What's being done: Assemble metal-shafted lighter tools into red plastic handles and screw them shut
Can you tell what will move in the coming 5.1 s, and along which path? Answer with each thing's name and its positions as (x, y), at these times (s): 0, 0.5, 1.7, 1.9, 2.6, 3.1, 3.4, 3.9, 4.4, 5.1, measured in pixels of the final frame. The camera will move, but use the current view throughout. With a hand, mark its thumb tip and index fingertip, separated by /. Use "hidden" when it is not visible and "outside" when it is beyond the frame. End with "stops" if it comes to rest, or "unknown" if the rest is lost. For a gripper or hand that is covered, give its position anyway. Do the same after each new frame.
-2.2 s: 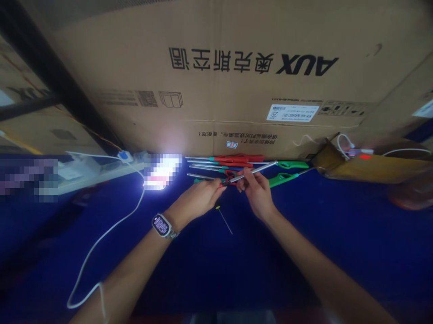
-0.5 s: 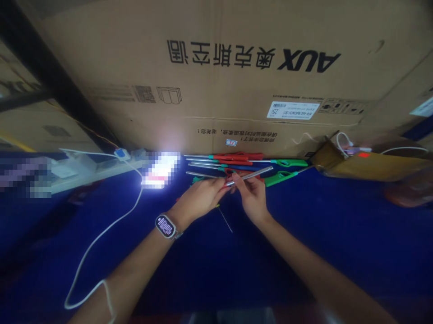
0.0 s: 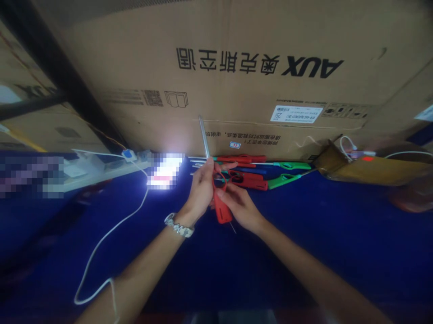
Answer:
red lighter with metal shaft: (216, 182) (220, 183) (224, 178) (224, 178) (223, 176) (223, 178) (222, 177) (222, 177) (220, 176) (224, 176)
left hand: (214, 156)/(221, 173) (221, 166)/(223, 172) (229, 180)/(230, 166) (229, 182)/(230, 165) stops
right hand: (218, 190)/(216, 192) (224, 188)/(225, 196) (235, 180)/(234, 208) (236, 179)/(227, 207) (227, 186)/(227, 193) (226, 188)/(227, 193) (227, 189)/(227, 192) (227, 189)/(226, 191) (223, 193)/(223, 192) (227, 192)/(222, 192)

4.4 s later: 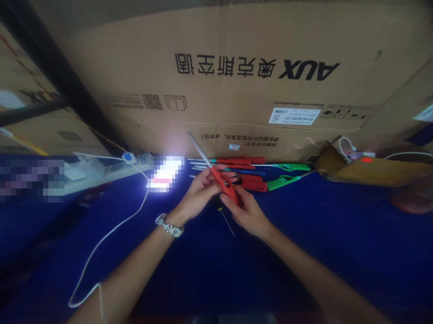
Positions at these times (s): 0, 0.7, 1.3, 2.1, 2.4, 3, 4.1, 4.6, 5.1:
red lighter with metal shaft: (219, 178) (222, 179) (220, 178) (222, 182) (222, 181) (191, 186) (198, 186) (250, 192) (244, 195)
small green plastic collar: hidden hidden hidden hidden hidden hidden (278, 204) (307, 202) (289, 189)
left hand: (226, 184)/(227, 169) (228, 187)/(230, 170) (223, 185)/(227, 167) (224, 174)/(227, 171) (225, 172)/(227, 176) (192, 171)/(197, 179) (204, 184)/(202, 193) (255, 195)/(251, 197) (249, 200)/(243, 200)
right hand: (221, 195)/(221, 194) (225, 194)/(221, 194) (224, 195)/(221, 195) (223, 194)/(222, 191) (223, 191)/(224, 189) (225, 187)/(227, 199) (230, 181)/(229, 185) (297, 201)/(302, 194) (297, 190)/(292, 194)

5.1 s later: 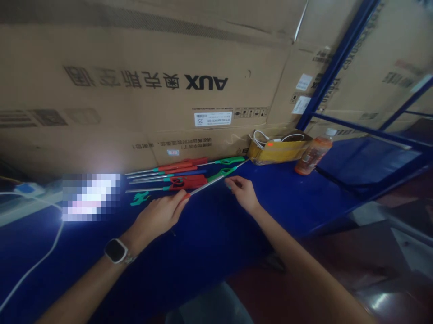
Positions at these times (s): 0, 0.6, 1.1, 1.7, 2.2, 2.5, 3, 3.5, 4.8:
red lighter with metal shaft: (183, 197) (144, 203) (151, 206) (151, 206) (152, 205) (150, 208) (148, 203) (150, 205) (142, 206)
small green plastic collar: (220, 181) (188, 170) (198, 175) (190, 177) (186, 177) (184, 177) (181, 176) (183, 177) (179, 175)
left hand: (186, 200)/(184, 202) (150, 203)/(150, 211) (156, 208)/(156, 215) (157, 205)/(156, 215) (157, 206)/(156, 211) (155, 206)/(156, 211) (153, 203)/(153, 206) (153, 206)/(153, 210) (149, 205)/(146, 219)
right hand: (225, 180)/(226, 184) (182, 161)/(191, 170) (198, 157)/(197, 175) (185, 166)/(195, 174) (181, 169)/(196, 178) (180, 171)/(194, 179) (183, 170)/(188, 177) (179, 170)/(194, 182) (180, 174)/(181, 172)

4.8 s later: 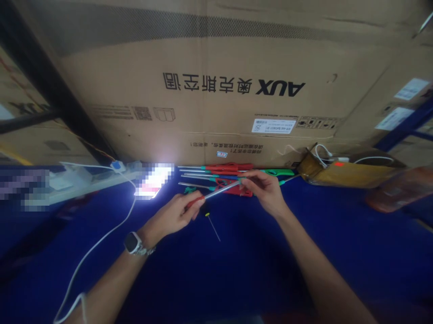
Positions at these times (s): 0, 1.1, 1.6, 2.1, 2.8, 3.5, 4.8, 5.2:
red lighter with metal shaft: (196, 201) (192, 200) (194, 199) (202, 199) (216, 194) (217, 196) (214, 189) (211, 189)
small green plastic collar: (241, 181) (228, 186) (219, 187) (221, 189) (223, 192) (226, 189) (218, 179) (214, 178)
left hand: (203, 202)/(198, 214) (207, 198)/(205, 197) (212, 196)/(210, 198) (202, 185)/(211, 178) (201, 208)/(199, 208) (208, 210)/(209, 214) (222, 203)/(210, 220) (219, 205)/(204, 222)
right hand: (241, 180)/(239, 177) (228, 180)/(237, 188) (218, 182)/(225, 190) (199, 192)/(209, 204) (220, 179)/(225, 197) (216, 179)/(218, 202) (219, 168)/(211, 179) (215, 170)/(208, 183)

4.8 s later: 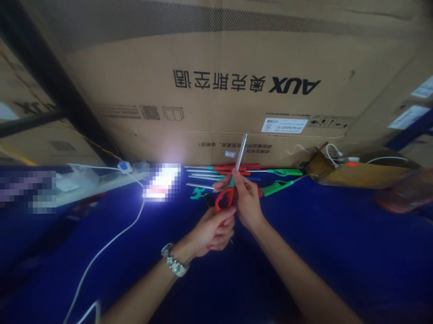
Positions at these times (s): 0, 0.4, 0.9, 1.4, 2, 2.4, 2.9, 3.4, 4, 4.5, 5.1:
red lighter with metal shaft: (229, 191) (227, 192) (225, 190) (211, 188) (203, 190) (207, 195) (222, 189) (226, 210) (218, 205) stops
black and yellow screwdriver: (220, 218) (220, 218) (220, 218) (220, 218) (224, 212) (259, 200) (249, 206) (253, 206) (253, 178) (250, 188) (209, 177)
small green plastic collar: (233, 181) (230, 181) (228, 174) (214, 178) (209, 175) (204, 173) (214, 175) hidden hidden (210, 206) (210, 206)
left hand: (239, 206)/(225, 223) (235, 208)/(220, 225) (233, 205)/(230, 220) (209, 187)/(205, 194) (208, 191)/(207, 186) (218, 195)/(216, 195) (230, 190)/(232, 194) (232, 225)/(230, 213) (221, 211)/(224, 206) (195, 192)/(198, 189) (186, 191)/(190, 189)
right hand: (234, 170)/(225, 180) (231, 171)/(222, 185) (224, 178)/(217, 191) (213, 188)/(209, 196) (221, 212)/(228, 213) (246, 201)/(256, 204) (241, 209)/(235, 206) (248, 219)/(244, 216) (243, 178)/(247, 182) (240, 185)/(241, 187) (206, 176)/(208, 178)

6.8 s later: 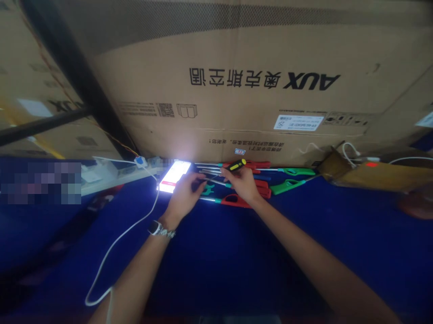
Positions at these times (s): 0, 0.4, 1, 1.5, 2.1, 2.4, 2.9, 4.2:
black and yellow screwdriver: (227, 169) (260, 178) (268, 188) (270, 186) (256, 195) (261, 192) (267, 190) (264, 198)
left hand: (204, 183)/(205, 178) (225, 193)/(225, 188) (232, 201)/(233, 200) (230, 202)/(231, 199) (229, 208)/(232, 206) (231, 210)/(233, 205) (232, 203)/(234, 204) (234, 210)/(234, 214)
right hand: (220, 169)/(222, 174) (249, 175)/(247, 181) (257, 185)/(256, 193) (260, 182)/(257, 190) (247, 197)/(248, 197) (251, 192)/(251, 194) (257, 187)/(256, 194) (253, 199)/(254, 199)

